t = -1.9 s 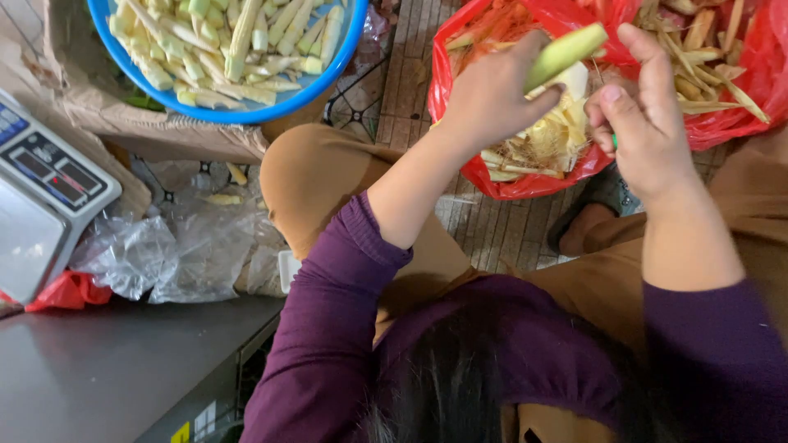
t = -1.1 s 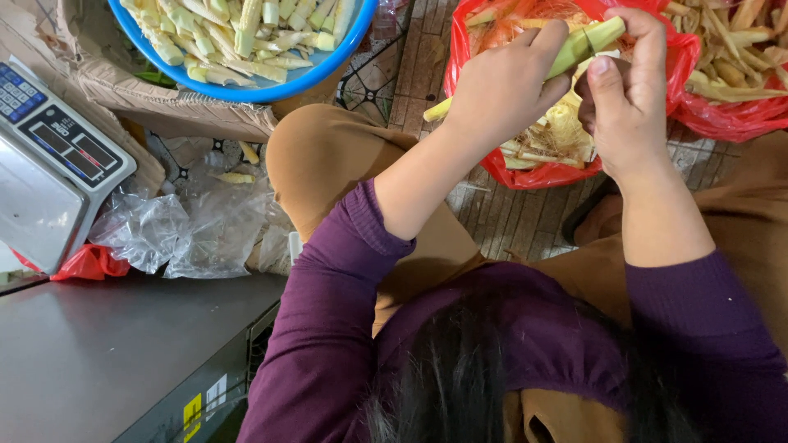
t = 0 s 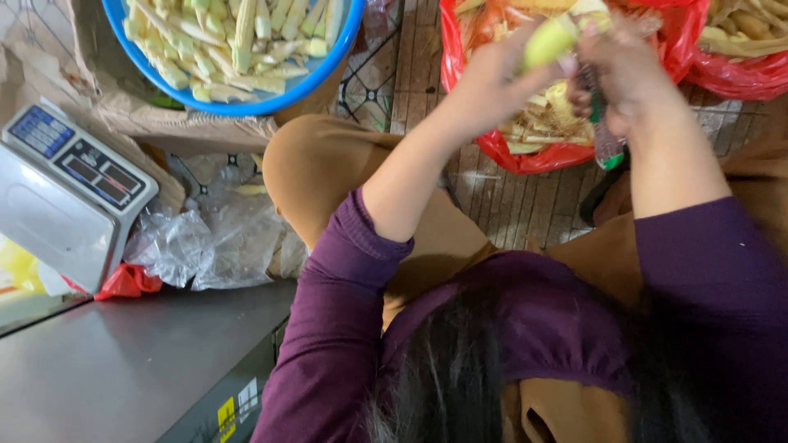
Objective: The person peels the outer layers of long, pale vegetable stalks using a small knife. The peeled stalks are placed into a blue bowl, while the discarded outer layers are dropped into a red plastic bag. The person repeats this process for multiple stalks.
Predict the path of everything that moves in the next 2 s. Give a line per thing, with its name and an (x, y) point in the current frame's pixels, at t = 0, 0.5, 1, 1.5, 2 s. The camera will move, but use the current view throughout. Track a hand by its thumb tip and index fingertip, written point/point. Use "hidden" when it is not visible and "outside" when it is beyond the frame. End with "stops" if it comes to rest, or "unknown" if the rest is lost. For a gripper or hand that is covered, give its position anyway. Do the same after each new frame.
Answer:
small green-handled knife: (600, 111) (605, 97) (612, 88) hidden hidden
yellow-green baby corn ear: (542, 52) (547, 57) (530, 66) (515, 51) (536, 16)
left hand: (573, 68)/(569, 45) (560, 14)/(578, 24) (570, 25)/(565, 24) (541, 12)/(540, 32) (538, 26)/(547, 8)
right hand: (573, 32)/(573, 27) outside/(616, 14) outside/(617, 5) outside (572, 28)/outside

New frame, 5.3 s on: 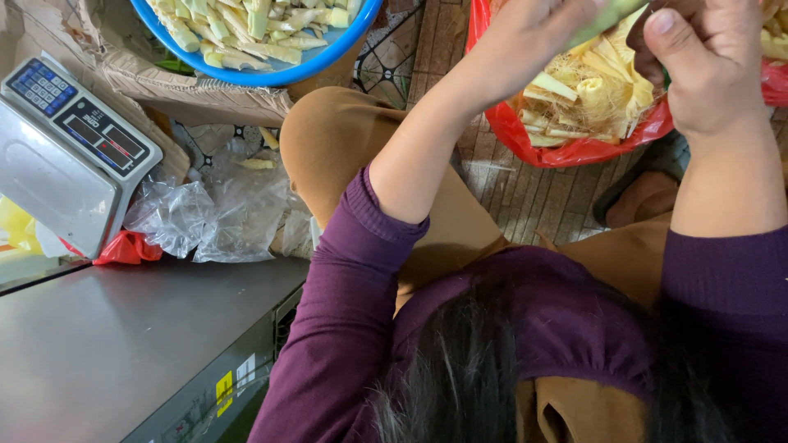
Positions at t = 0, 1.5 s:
small green-handled knife: (662, 71) (668, 91)
yellow-green baby corn ear: (597, 22) (554, 39)
left hand: (602, 0)/(608, 12) outside

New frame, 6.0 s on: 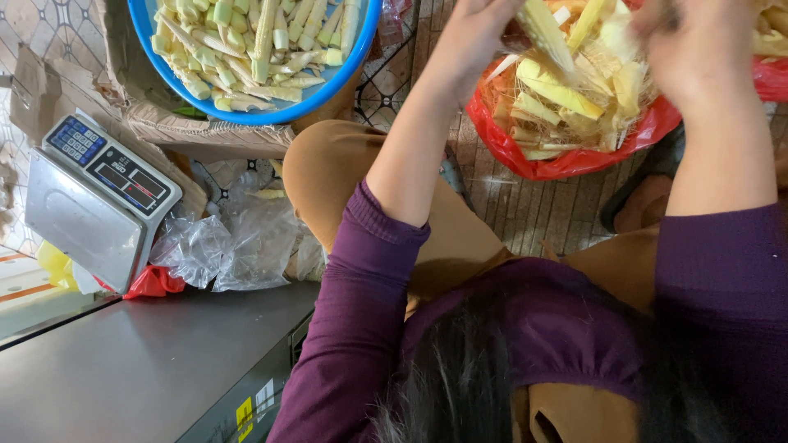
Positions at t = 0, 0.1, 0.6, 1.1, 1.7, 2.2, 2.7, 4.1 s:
small green-handled knife: hidden (631, 38) (607, 72) (665, 62) (640, 60) (673, 64) (648, 48) (572, 73)
yellow-green baby corn ear: (544, 31) (540, 22) (566, 20) (618, 13) (571, 40) (571, 17) outside hidden
left hand: outside outside outside (581, 47)/outside outside/(549, 16) outside outside (132, 51)/(134, 52)
right hand: (642, 51)/(619, 41) (615, 56)/(617, 22) (571, 54)/(562, 38) (610, 43)/(628, 6) (592, 44)/(601, 47) (637, 12)/(616, 0) (599, 71)/(603, 20) (562, 82)/(571, 70)

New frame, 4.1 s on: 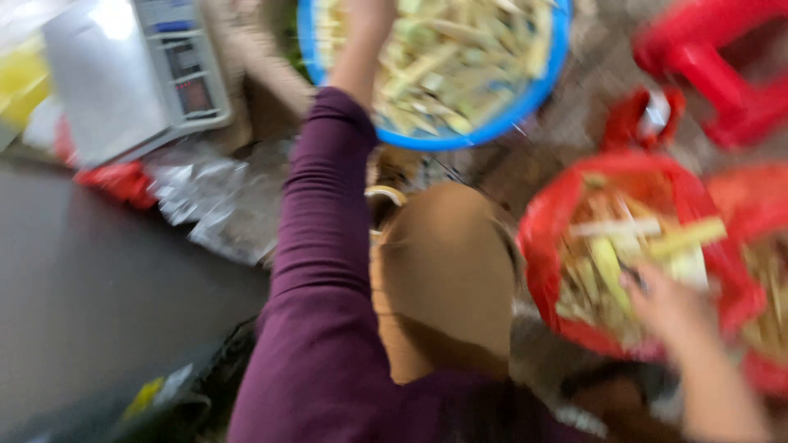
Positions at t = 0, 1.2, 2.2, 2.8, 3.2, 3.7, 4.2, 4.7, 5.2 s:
small green-handled knife: (633, 277) hidden hidden hidden (714, 328) (712, 320) (697, 335) (670, 357) (686, 339)
pale green baby corn ear: hidden hidden outside (695, 301) (682, 309) (678, 310) (669, 305) (624, 303) (664, 301)
left hand: outside (644, 198)/(646, 175) (757, 290)/(769, 221) (727, 310)/(699, 321) (706, 335)/(674, 326) (710, 346)/(684, 325) (700, 338)/(686, 316) (666, 298)/(640, 321) (677, 317)/(674, 272)
right hand: (624, 279)/(630, 272) (781, 253)/(783, 236) (779, 303)/(757, 290) (745, 334)/(780, 283) (717, 336)/(730, 293) (720, 326)/(722, 312) (706, 316)/(710, 321) (691, 295)/(667, 282) (694, 283)/(699, 301)

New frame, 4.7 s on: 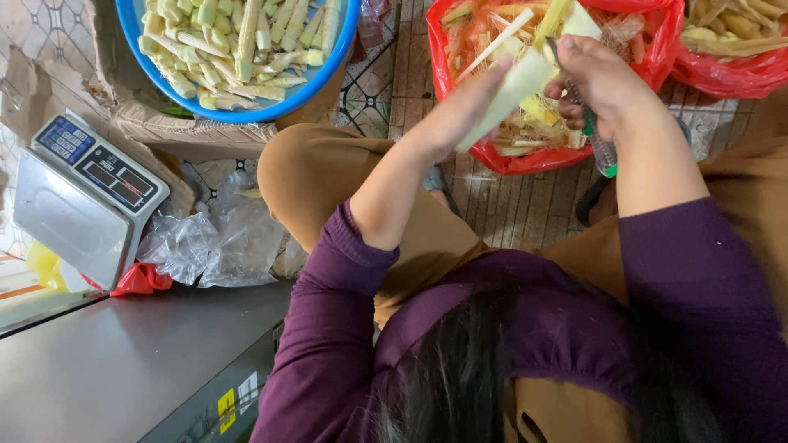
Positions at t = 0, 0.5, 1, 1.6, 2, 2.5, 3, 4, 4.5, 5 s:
small green-handled knife: (587, 113) (575, 85) (572, 78) (577, 90) (559, 73) (535, 50) (570, 90) (581, 80) (589, 83) (596, 79)
pale green baby corn ear: (507, 95) (533, 66) (499, 60) (497, 54) (501, 43) (498, 46) (516, 38) stops
left hand: (510, 62)/(526, 100) (544, 71)/(530, 32) (525, 45)/(530, 44) (505, 35)/(509, 54) (504, 40)/(501, 63) (511, 49)/(514, 57) (525, 51)/(516, 11) (511, 35)/(521, 35) (527, 46)/(509, 38) (520, 41)/(514, 43)
right hand: (558, 41)/(549, 46) (545, 28)/(561, 42) (580, 18)/(581, 22) (559, 39)/outside (542, 51)/outside (532, 46)/(537, 18) (552, 33)/outside (564, 32)/outside (570, 33)/outside (574, 38)/outside

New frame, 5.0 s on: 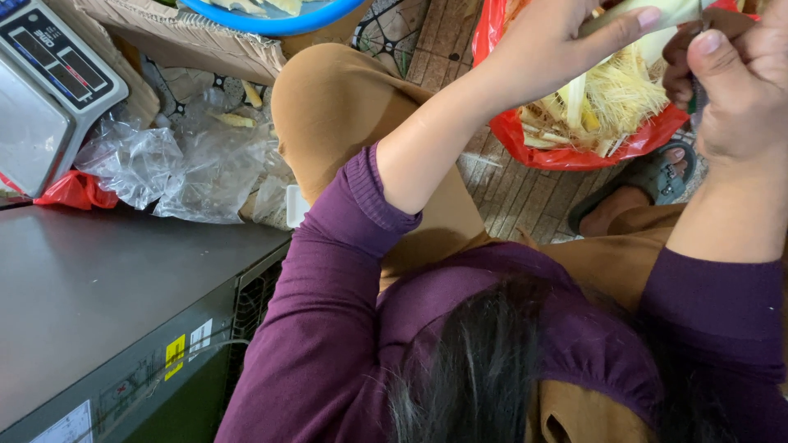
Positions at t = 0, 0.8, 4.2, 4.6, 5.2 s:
small green-handled knife: (698, 86) (707, 102) hidden (693, 38) (650, 83)
pale green baby corn ear: (634, 12) hidden hidden (605, 31) (627, 38)
left hand: (647, 16)/(626, 17) (619, 9)/(607, 10) unknown
right hand: (698, 31)/outside (704, 28)/(698, 39) unknown

